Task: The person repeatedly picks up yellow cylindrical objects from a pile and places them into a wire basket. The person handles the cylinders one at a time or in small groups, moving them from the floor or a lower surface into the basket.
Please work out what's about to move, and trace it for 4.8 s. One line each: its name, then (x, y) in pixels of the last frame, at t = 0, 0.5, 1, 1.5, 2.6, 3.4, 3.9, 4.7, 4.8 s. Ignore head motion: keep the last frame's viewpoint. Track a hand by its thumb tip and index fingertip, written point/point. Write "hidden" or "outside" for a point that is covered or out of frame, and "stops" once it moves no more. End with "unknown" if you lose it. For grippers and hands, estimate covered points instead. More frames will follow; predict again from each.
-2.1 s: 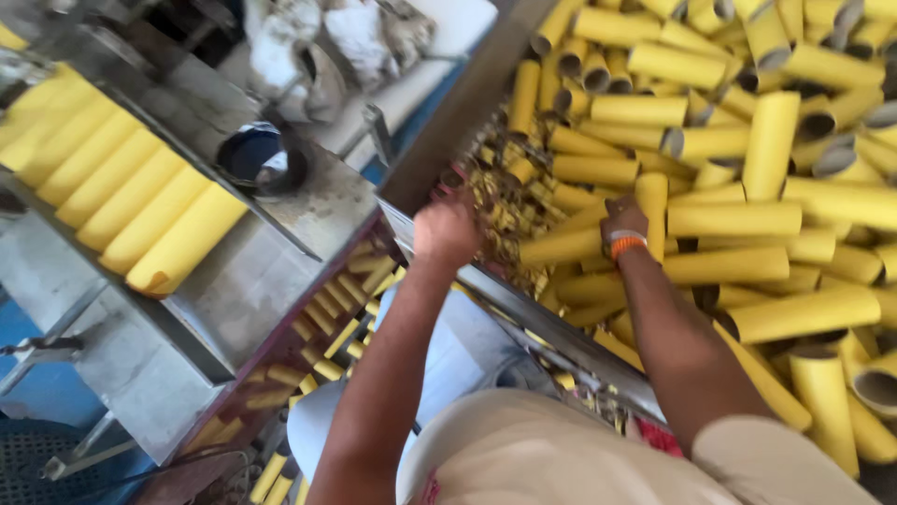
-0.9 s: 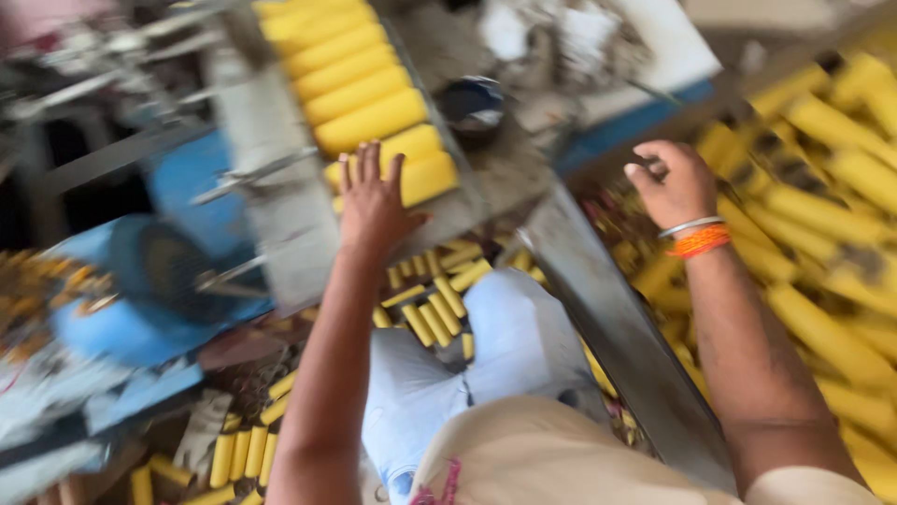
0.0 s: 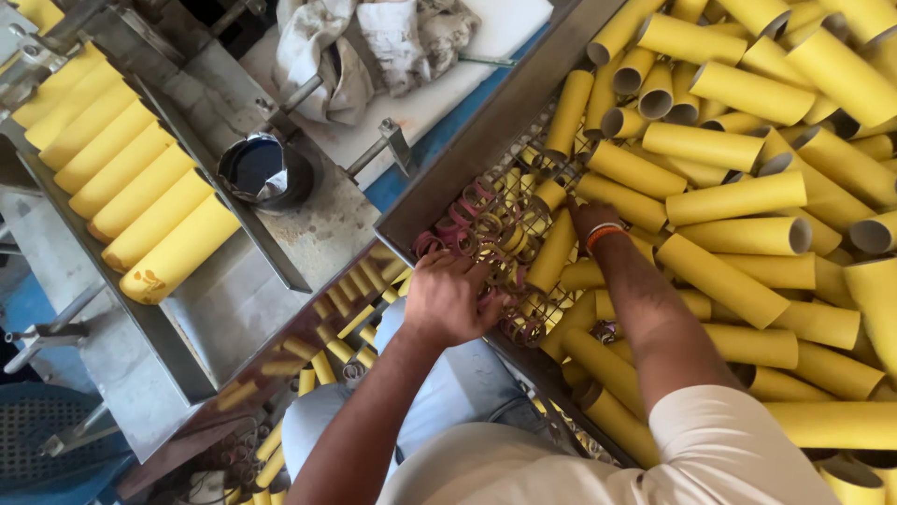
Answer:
yellow cardboard tube: (554, 251) (553, 249) (536, 227) (256, 271) (135, 204) stops
yellow cardboard tube: hidden hidden hidden hidden (500, 294) (114, 178) stops
yellow cardboard tube: hidden hidden hidden hidden hidden (464, 252) (233, 280) (152, 227) (152, 227)
pair of yellow cardboard tubes: hidden hidden hidden hidden hidden hidden (736, 238) (713, 230) (699, 225)
left hand: (506, 300)/(485, 276) (510, 287)/(489, 265) (508, 274)/(487, 214) (299, 276)/(251, 237) (502, 314)/(491, 255) (370, 319)/(290, 256) (255, 302)/(200, 259) (304, 315)/(283, 279) (325, 319)/(304, 279)
right hand: (582, 248)/(568, 194) (586, 235)/(561, 208) (554, 204)/(548, 186) (516, 219)/(512, 185) (553, 295)/(548, 233) (501, 276)/(534, 192) (620, 220)/(658, 196) (772, 206)/(796, 187) (752, 191)/(759, 172)

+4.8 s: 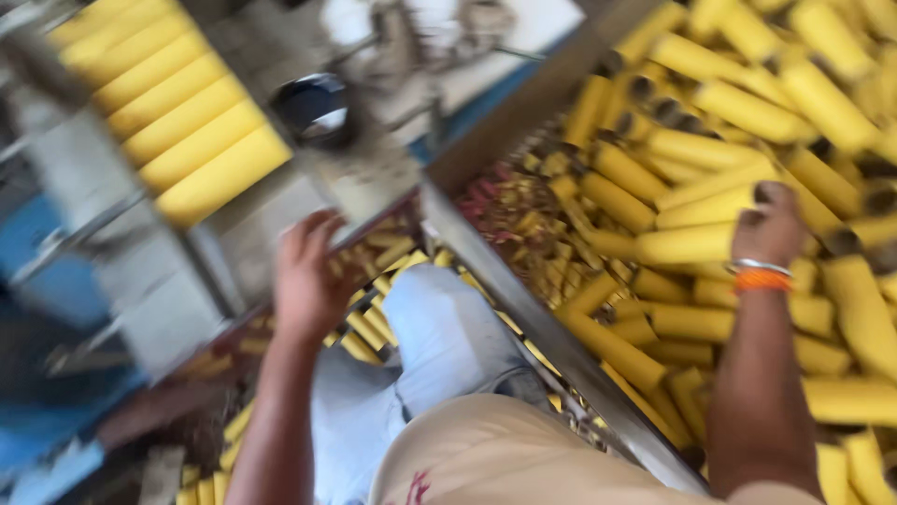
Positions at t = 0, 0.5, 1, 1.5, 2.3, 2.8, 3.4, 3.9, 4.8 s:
pair of yellow cardboard tubes: (701, 227) (264, 204) (225, 206) (202, 157) stops
pair of yellow cardboard tubes: hidden hidden hidden (553, 237) (545, 240) (572, 242) (269, 189) (258, 199) (199, 155)
left hand: (351, 261)/(339, 218) (311, 240)/(262, 182) (358, 213)/(313, 172) (593, 453)/(609, 430) (514, 262)/(504, 263) (468, 280)/(467, 260) (321, 224)/(268, 170) (300, 248)/(249, 192) (518, 255)/(506, 215)
right hand: (748, 206)/(756, 188) (290, 160)/(280, 137) (384, 487)/(372, 481) (650, 211)/(662, 188) (577, 204)/(561, 195) (571, 193)/(569, 189) (303, 133)/(291, 114) (527, 146)/(533, 135) (534, 198)/(539, 195)

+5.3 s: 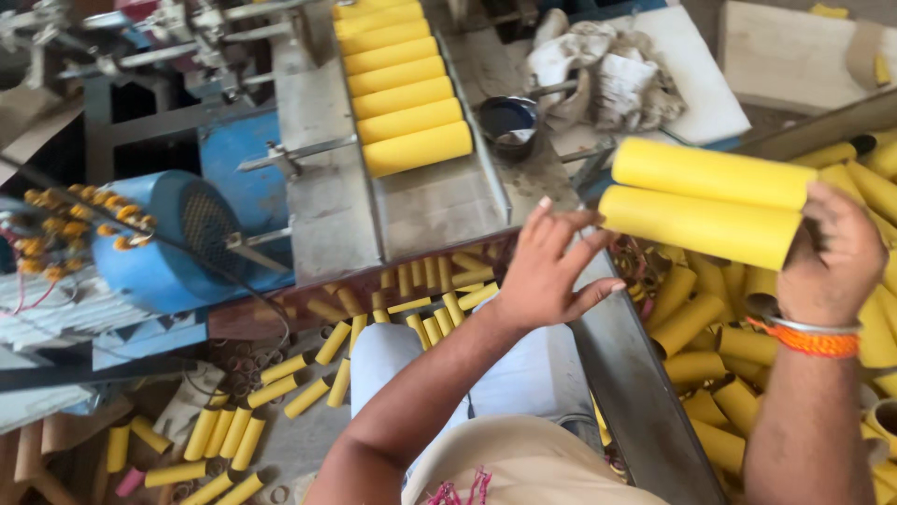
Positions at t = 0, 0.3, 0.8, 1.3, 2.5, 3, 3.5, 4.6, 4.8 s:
pair of yellow cardboard tubes: (706, 201) (459, 177) (439, 194) (413, 137) stops
pair of yellow cardboard tubes: hidden hidden hidden (671, 330) (661, 189) (435, 202) (421, 173) stops
pair of yellow cardboard tubes: hidden hidden hidden hidden hidden hidden hidden (703, 295) (742, 268)
left hand: (616, 290)/(607, 234) (494, 224)/(472, 162) (443, 250)/(436, 194) (658, 343)/(654, 298) (593, 294)/(585, 260) (451, 243)/(433, 194) (594, 296)/(592, 257) (658, 311)/(641, 280) (657, 298)/(645, 272)
right hand: (783, 221)/(797, 202) (527, 158)/(512, 130) (672, 253)/(676, 241) (667, 320)/(688, 298) (750, 189)/(765, 172) (499, 164)/(502, 161) (700, 353)/(707, 344) (720, 291)/(717, 289) (750, 266)/(750, 264)

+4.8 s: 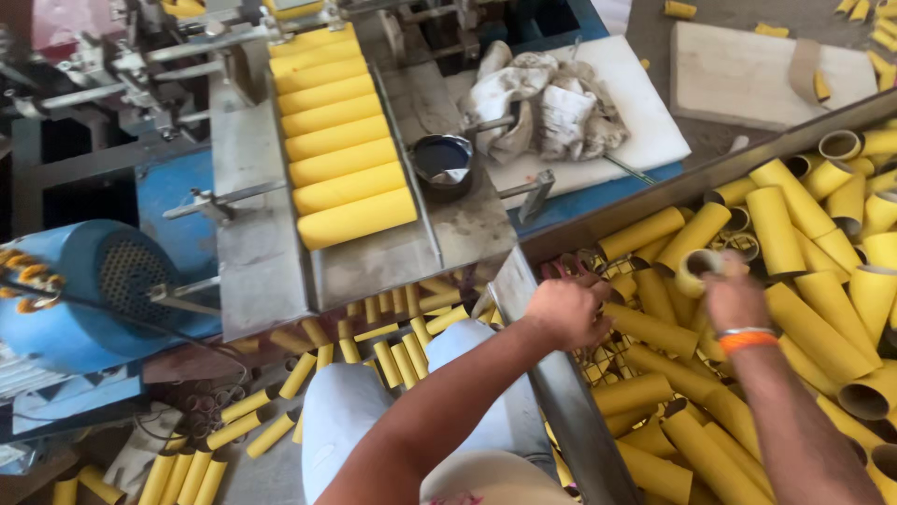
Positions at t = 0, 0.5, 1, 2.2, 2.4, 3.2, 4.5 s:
pair of yellow cardboard tubes: (697, 285) (595, 194) (397, 224) (344, 120) stops
pair of yellow cardboard tubes: hidden hidden hidden (702, 320) (710, 309) (640, 224) (357, 193)
left hand: (612, 322)/(600, 294) (524, 302)/(486, 239) (402, 258)/(387, 218) (623, 355)/(625, 327) (623, 353)/(621, 325) (545, 322)/(527, 270) (565, 351)/(580, 309)
right hand: (706, 281)/(706, 279) (656, 176)/(672, 152) (435, 192)/(439, 181) (698, 355)/(730, 363) (691, 341)/(712, 334) (721, 223)/(751, 199) (688, 366)/(695, 356)

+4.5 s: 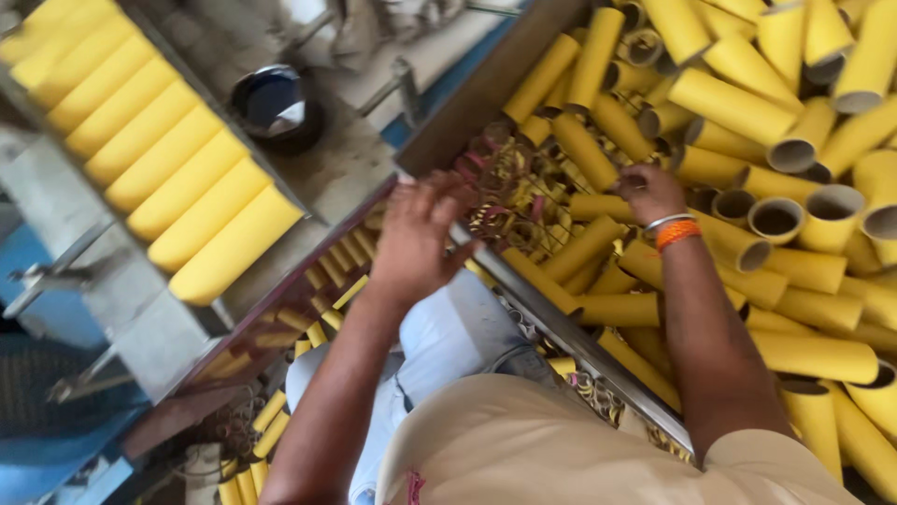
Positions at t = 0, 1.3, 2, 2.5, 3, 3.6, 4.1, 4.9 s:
pair of yellow cardboard tubes: (589, 231) (574, 244) (377, 134) (233, 226) (130, 150) stops
pair of yellow cardboard tubes: (603, 140) (603, 140) (603, 140) (603, 140) (603, 140) (608, 141) (566, 140) (254, 201)
left hand: (475, 248)/(468, 201) (534, 239)/(516, 219) (441, 227)/(375, 152) (275, 258)/(221, 222) (463, 242)/(451, 197) (539, 225)/(528, 200) (523, 220)/(506, 203) (326, 222)/(266, 185)
right hand: (619, 187)/(623, 174) (585, 190)/(575, 183) (455, 74)/(452, 31) (262, 167)/(264, 142) (614, 161)/(630, 153) (624, 152)/(662, 153) (615, 146)/(631, 135) (306, 128)/(290, 101)

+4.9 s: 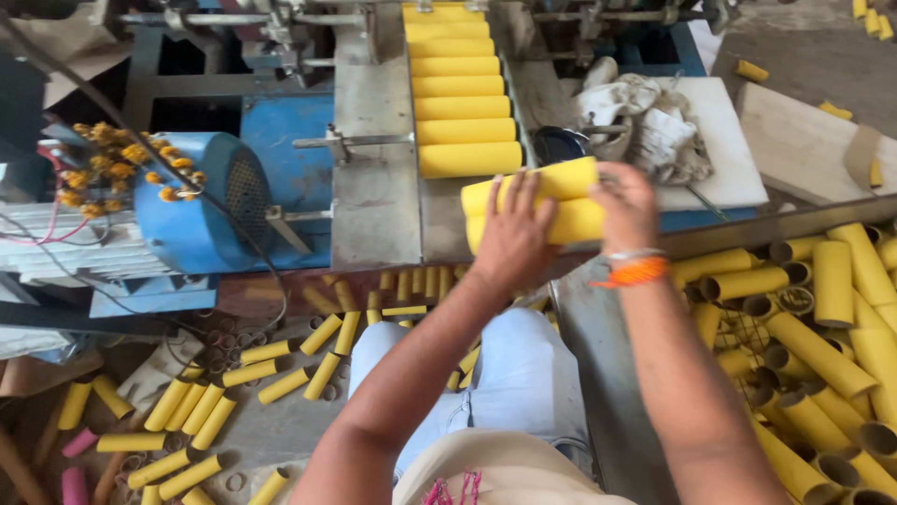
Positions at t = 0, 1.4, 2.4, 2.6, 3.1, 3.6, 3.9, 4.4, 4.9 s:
pair of yellow cardboard tubes: (535, 205) (487, 164) stops
pair of yellow cardboard tubes: hidden (724, 370) (663, 234) (534, 221) (488, 218) (478, 193) stops
pair of yellow cardboard tubes: hidden hidden hidden hidden hidden (740, 463) (714, 465) (702, 459) (749, 377)
left hand: (560, 253)/(552, 202) (706, 357)/(698, 350) (630, 292)/(633, 230) (541, 265)/(531, 208) (476, 261)/(470, 211) (677, 406)/(697, 378) (679, 407)/(687, 383) (678, 406)/(687, 384) (672, 373)/(687, 331)
right hand: (595, 190)/(602, 169) (653, 360)/(666, 351) (725, 247)/(725, 233) (593, 220)/(581, 201) (671, 268)/(670, 252) (699, 435)/(707, 421) (653, 454)/(666, 450) (673, 479)/(674, 464) (725, 365)/(728, 356)

